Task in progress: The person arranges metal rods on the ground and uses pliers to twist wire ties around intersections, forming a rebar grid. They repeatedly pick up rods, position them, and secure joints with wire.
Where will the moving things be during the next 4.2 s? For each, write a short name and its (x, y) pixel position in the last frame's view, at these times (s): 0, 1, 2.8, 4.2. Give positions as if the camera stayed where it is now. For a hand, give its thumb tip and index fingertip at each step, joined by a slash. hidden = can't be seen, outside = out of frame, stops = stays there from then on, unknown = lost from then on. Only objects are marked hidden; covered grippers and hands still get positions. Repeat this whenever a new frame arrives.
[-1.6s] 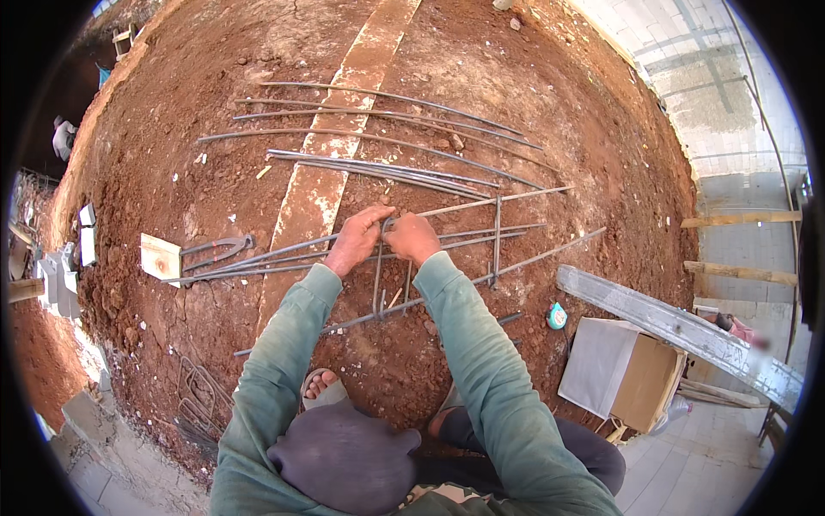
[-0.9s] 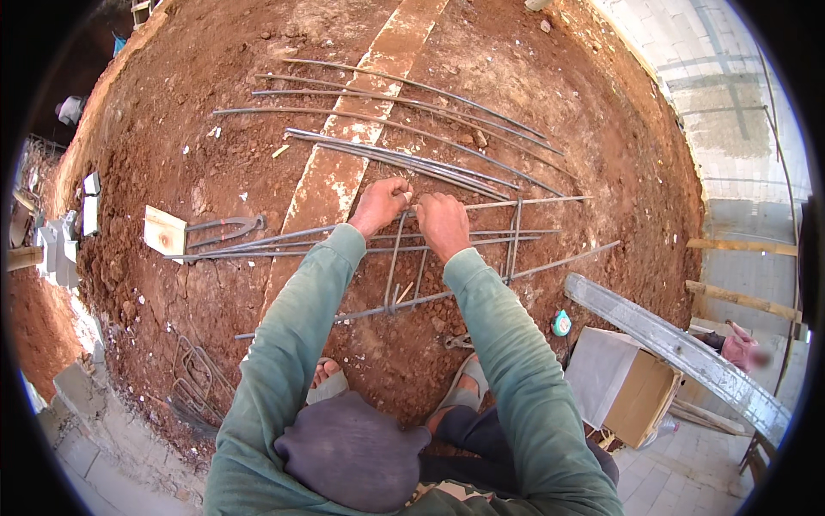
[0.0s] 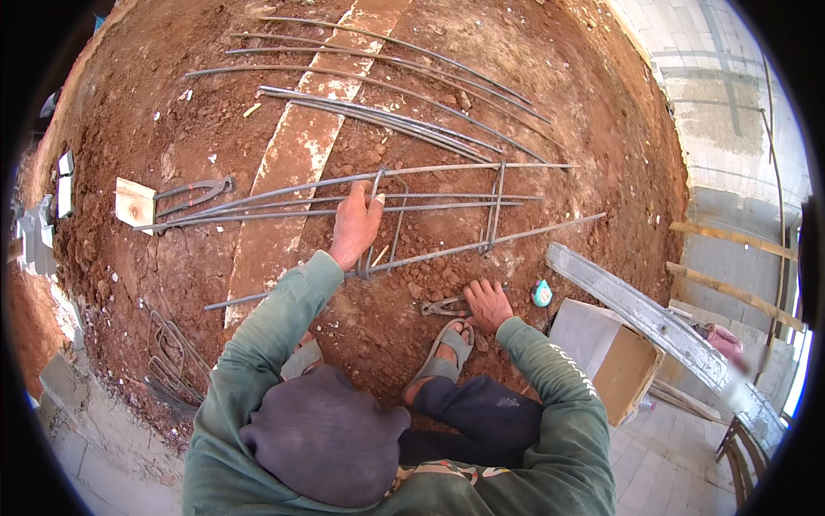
pliers with orange and black handles: (459, 307) (445, 303) (408, 128) (386, 120)
left hand: (380, 198)/(368, 185) (373, 179)/(388, 171) (384, 178)/(396, 194) (380, 177)/(392, 191)
right hand: (470, 318)/(471, 293) (477, 313)/(475, 304) (431, 121)/(419, 117) (415, 123)/(406, 108)

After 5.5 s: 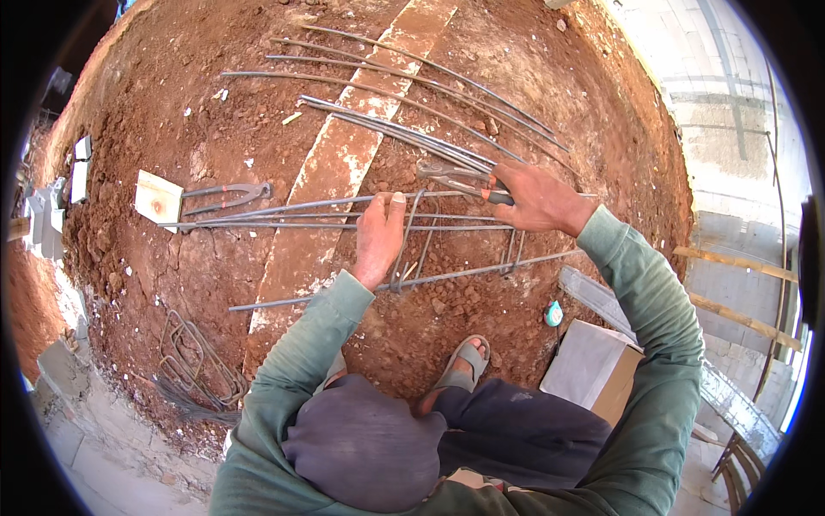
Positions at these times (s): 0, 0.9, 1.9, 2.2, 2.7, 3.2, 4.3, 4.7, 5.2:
pliers with orange and black handles: (474, 183) (465, 314) stops
left hand: (403, 195)/(402, 199) (399, 282)/(408, 290) (387, 292)/(381, 281) (396, 290)/(381, 279) (400, 267)/(403, 244) (388, 300)/(389, 289) (396, 314)/(400, 300) (380, 307)/(380, 302) (370, 311)/(374, 301)
right hand: (493, 207)/(494, 176) (416, 341)/(426, 298) (441, 341)/(436, 340) (415, 301)/(410, 296) (394, 295)/(399, 284) (390, 295)/(398, 275) (387, 294)/(394, 291) (391, 295)/(396, 292) (386, 294)/(390, 289)

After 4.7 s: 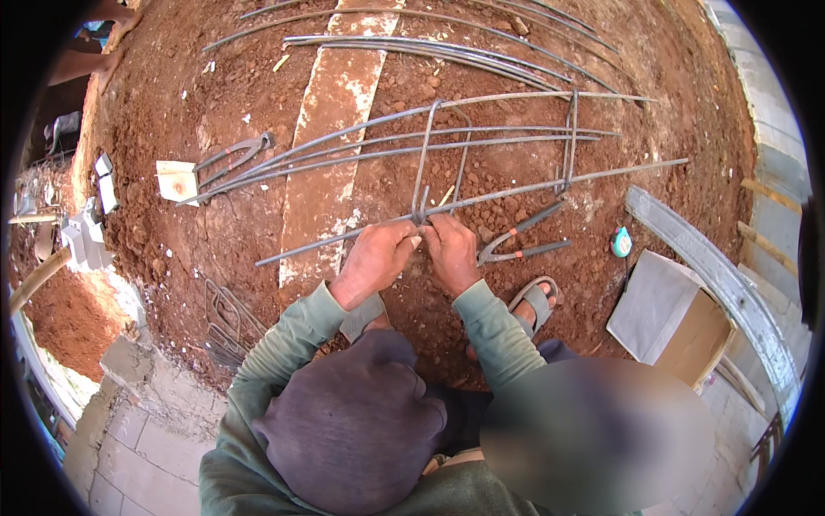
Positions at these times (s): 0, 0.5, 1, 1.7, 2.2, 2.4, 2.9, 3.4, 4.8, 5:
rebar cage with square stirrups: (445, 150) (445, 150) (442, 149) (443, 150) (440, 157) (444, 155) (441, 160) (440, 155) (447, 137) (444, 132)
left hand: (410, 242)/(411, 237) (401, 248)/(405, 237) (393, 222)/(389, 203) (402, 191)/(405, 195) (422, 230)/(418, 222) (425, 222)/(421, 216) (424, 219)/(428, 207) (419, 216)/(432, 204) (422, 179)/(404, 195) (424, 183)/(413, 183)
right hand: (425, 227)/(431, 224) (420, 227)/(424, 221) (412, 228)/(423, 220) (407, 224)/(424, 223) (429, 222)/(432, 217) (439, 213)/(425, 220) (424, 229)/(417, 225) (432, 229)/(437, 219) (502, 236)/(506, 215) (505, 221)/(506, 213)

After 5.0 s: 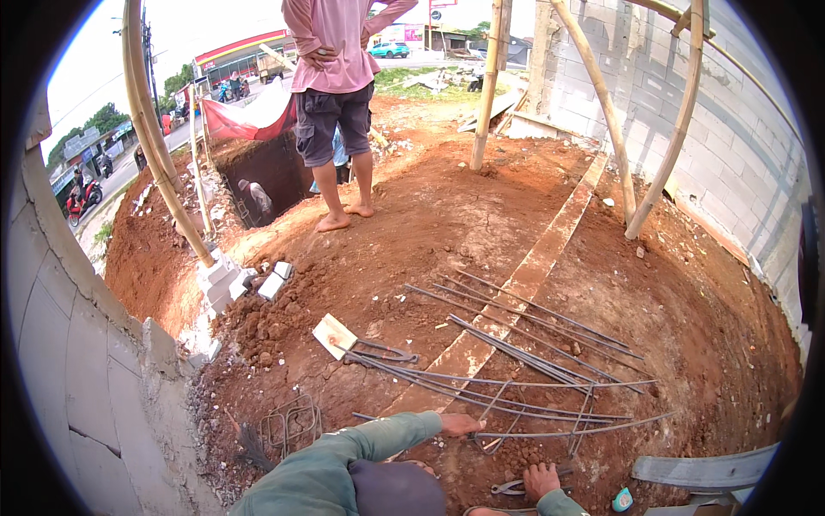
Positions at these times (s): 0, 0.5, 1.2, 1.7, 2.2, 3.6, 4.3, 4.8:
pliers with orange and black handles: (523, 486) (514, 485) (465, 485) (469, 473) (463, 469) (448, 463) stops
right hand: (526, 480)/(530, 476) (515, 493)/(526, 488) (445, 495)/(450, 492) (453, 480)/(457, 483) (453, 462)/(458, 469) (448, 463)/(429, 464) (446, 468)/(445, 477) (450, 466)/(431, 470)

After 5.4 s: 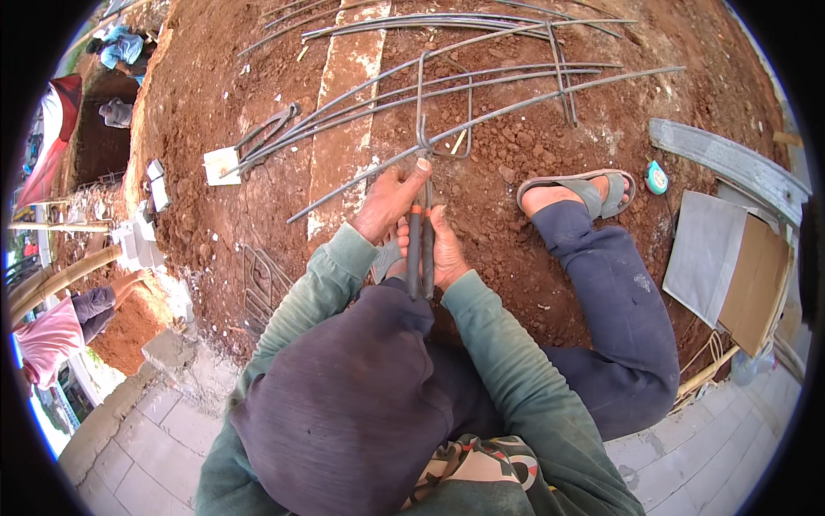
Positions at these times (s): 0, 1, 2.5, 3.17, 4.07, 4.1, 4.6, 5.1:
pliers with orange and black handles: (421, 222) (430, 209) (438, 216) (439, 233) stops
left hand: (424, 166)/(412, 184) (446, 174)/(445, 192) (457, 187)/(437, 201) (446, 137)/(445, 131) (482, 128)/(476, 126) (483, 128)/(477, 126) (416, 86)/(412, 91) (404, 65)/(392, 71)
right hand: (440, 202)/(407, 217) (435, 229)/(426, 248) (458, 220)/(428, 246) (466, 143)/(473, 137) (484, 136)/(482, 140) (484, 136)/(481, 142) (492, 196)/(499, 194) (556, 28)/(565, 31)

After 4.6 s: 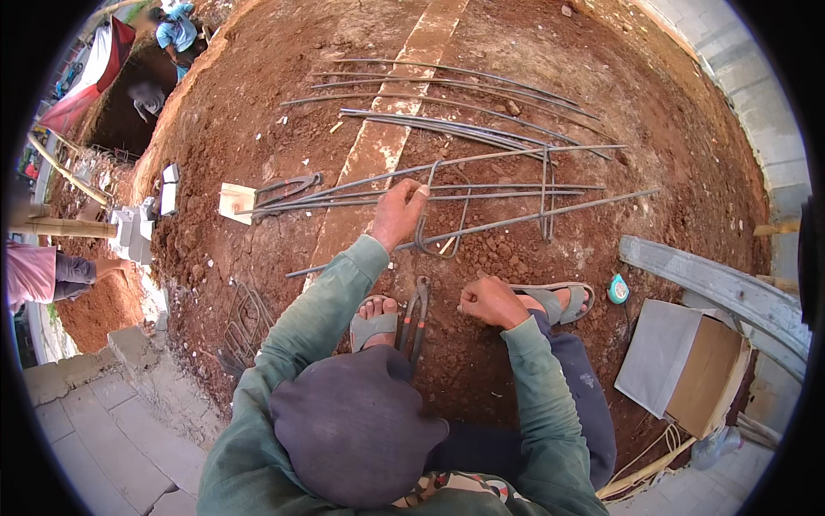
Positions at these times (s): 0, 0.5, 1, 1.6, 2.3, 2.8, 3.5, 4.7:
rebar cage with square stirrups: (445, 201) (443, 204) (444, 212) (469, 201) (464, 157) (466, 212) (467, 210) (465, 205)
left hand: (425, 190)/(420, 191) (419, 164)/(407, 166) (442, 179)/(432, 172) (449, 184)/(439, 174) (464, 190)/(455, 185) (432, 273)/(445, 259) (433, 185)/(440, 188) (432, 181)/(439, 191)
right hand: (467, 295)/(474, 293) (552, 152)/(560, 155) (539, 140)/(554, 143) (587, 164)/(595, 170) (588, 169)/(594, 176) (552, 252)/(563, 254) (566, 205)/(565, 205) (559, 203)/(563, 206)

